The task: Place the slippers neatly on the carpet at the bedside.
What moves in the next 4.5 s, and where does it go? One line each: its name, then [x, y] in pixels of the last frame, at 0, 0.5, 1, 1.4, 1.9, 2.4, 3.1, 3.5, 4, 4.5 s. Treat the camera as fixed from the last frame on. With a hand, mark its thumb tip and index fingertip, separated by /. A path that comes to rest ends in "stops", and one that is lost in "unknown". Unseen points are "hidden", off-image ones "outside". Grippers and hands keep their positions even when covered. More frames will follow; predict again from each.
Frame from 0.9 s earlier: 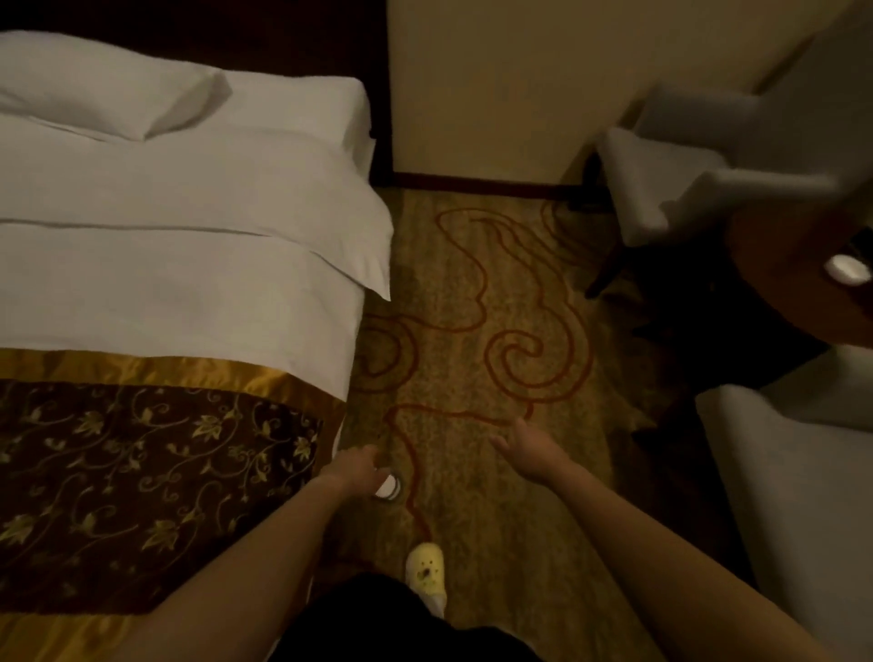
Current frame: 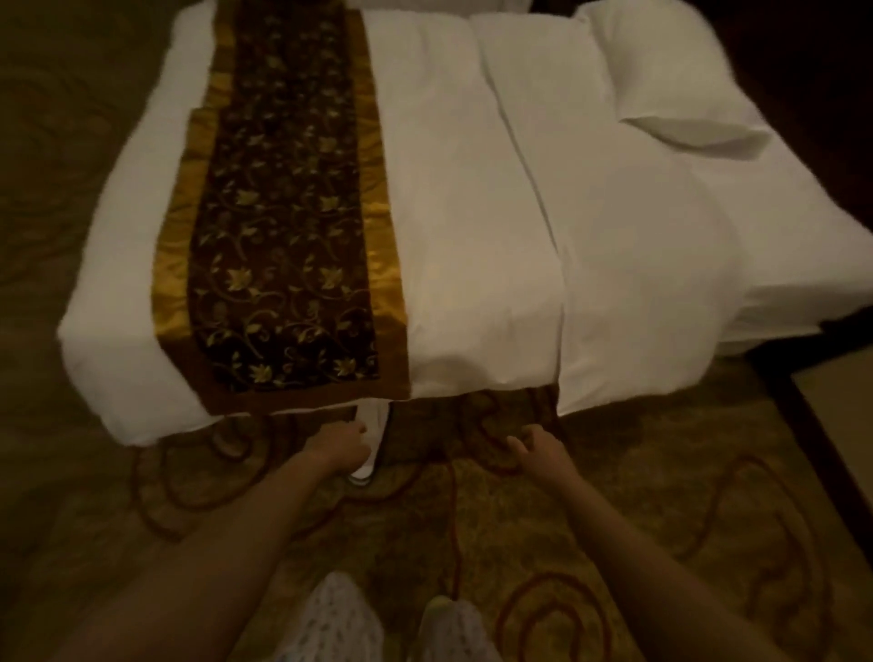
white slipper with dark trim: [370, 434] [370, 434] [368, 435] [373, 436] [406, 436] [399, 444] [399, 444] [399, 444] [398, 437] [387, 439]
left hand: [368, 438]/[362, 429] [356, 465]/[349, 464] [356, 456]/[351, 456] [363, 452]/[355, 453] [360, 454]/[354, 451] [341, 442]/[350, 444] [344, 461]/[344, 450] [343, 461]/[337, 455] [334, 455]/[329, 455] [367, 422]/[361, 402]
right hand: [507, 439]/[520, 437] [393, 463]/[401, 461] [376, 447]/[384, 446] [373, 452]/[386, 447] [418, 446]/[427, 446] [373, 448]/[380, 434] [383, 440]/[387, 426] [367, 460]/[371, 450] [395, 441]/[413, 425] [405, 458]/[410, 422]

